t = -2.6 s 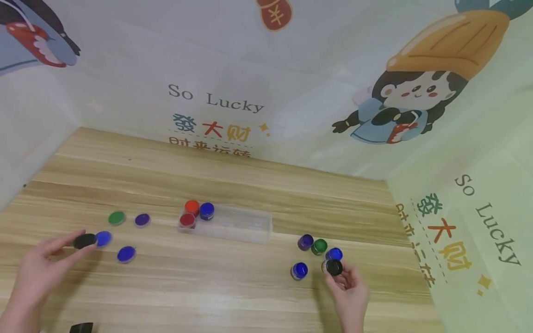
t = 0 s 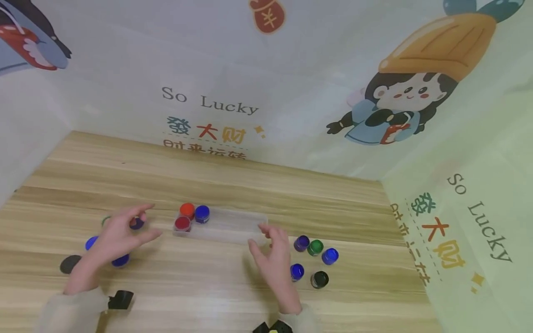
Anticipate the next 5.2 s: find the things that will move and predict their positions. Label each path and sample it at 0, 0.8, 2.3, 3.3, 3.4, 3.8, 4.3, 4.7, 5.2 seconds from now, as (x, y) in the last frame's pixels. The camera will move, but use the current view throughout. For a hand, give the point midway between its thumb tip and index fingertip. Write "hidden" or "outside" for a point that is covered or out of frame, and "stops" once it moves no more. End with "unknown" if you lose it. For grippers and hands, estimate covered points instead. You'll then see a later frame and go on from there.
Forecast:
blue paint jar: (202, 216) (202, 216) (203, 216) (220, 210) (221, 208) (225, 208) (221, 214) stops
blue round lid: (202, 212) (202, 212) (203, 212) (221, 203) (222, 202) (225, 201) (221, 207) stops
left hand: (160, 215) (181, 214) (183, 215) (206, 197) (209, 197) (219, 198) (219, 207) stops
right hand: (250, 229) (206, 213) (201, 211) (216, 206) (218, 205) (219, 205) (217, 211) stops

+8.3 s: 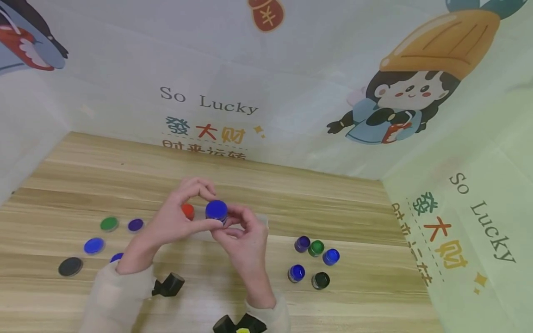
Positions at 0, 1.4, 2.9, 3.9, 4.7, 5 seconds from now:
blue paint jar: (217, 216) (218, 214) (253, 225) (308, 283) (305, 297) (305, 297)
blue round lid: (217, 209) (217, 207) (153, 209) (64, 256) (62, 269) (58, 270)
left hand: (218, 210) (219, 207) (159, 208) (76, 245) (66, 260) (67, 261)
right hand: (215, 213) (215, 213) (246, 224) (297, 278) (295, 290) (296, 290)

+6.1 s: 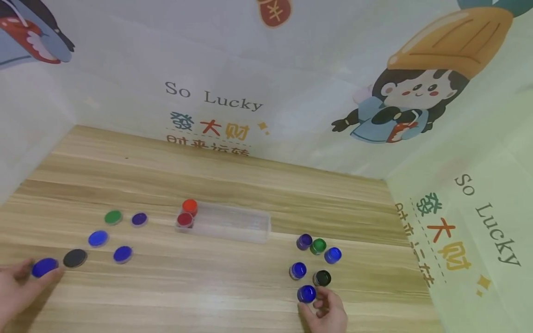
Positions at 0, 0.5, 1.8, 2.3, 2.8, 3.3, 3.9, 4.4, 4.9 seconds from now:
dark red paint jar: (185, 223) (185, 223) (185, 223) (185, 223) (185, 220) (201, 213) (225, 200) (225, 201) (221, 207)
dark red round lid: (185, 219) (185, 219) (185, 219) (185, 220) (185, 217) (201, 208) (225, 193) (225, 194) (220, 200)
left hand: (53, 254) (124, 221) (186, 211) (184, 211) (185, 211) (188, 205) (208, 192) (220, 190) (220, 200)
right hand: (299, 285) (281, 254) (191, 216) (186, 219) (186, 216) (199, 209) (220, 196) (220, 198) (218, 203)

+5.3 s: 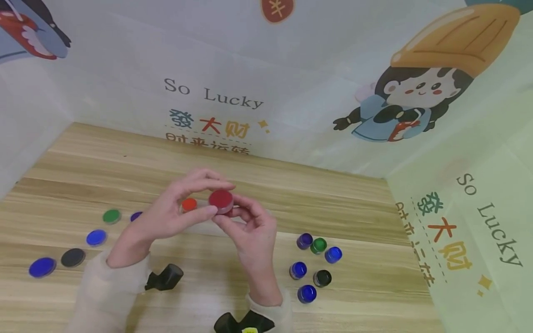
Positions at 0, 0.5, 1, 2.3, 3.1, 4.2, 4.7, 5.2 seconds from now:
dark red paint jar: (222, 206) (221, 206) (222, 206) (223, 206) (223, 208) (226, 206) (245, 206) (285, 229)
dark red round lid: (221, 199) (220, 199) (222, 199) (222, 199) (221, 200) (219, 189) (188, 186) (162, 203)
left hand: (224, 197) (223, 196) (222, 199) (224, 199) (222, 199) (218, 191) (191, 187) (167, 203)
right hand: (219, 203) (220, 203) (220, 204) (219, 204) (220, 204) (222, 202) (239, 206) (275, 226)

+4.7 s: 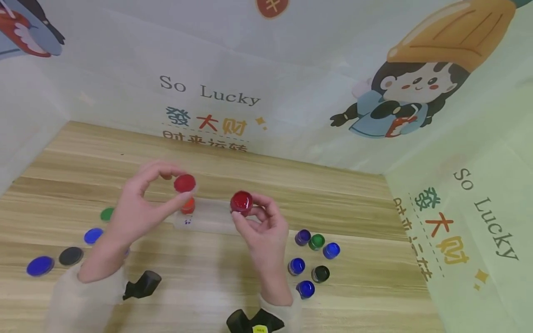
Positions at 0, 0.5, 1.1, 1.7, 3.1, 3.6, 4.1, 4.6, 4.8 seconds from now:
dark red paint jar: (242, 203) (282, 225) (328, 264) (338, 292) (330, 294) stops
dark red round lid: (185, 183) (159, 201) (157, 216) (156, 224) (161, 224) hidden hidden hidden hidden
left hand: (188, 185) (164, 201) (160, 215) (159, 222) (179, 209) stops
right hand: (236, 203) (273, 223) (315, 258) (326, 282) (262, 229) (200, 208) (190, 207) (185, 206) (185, 205)

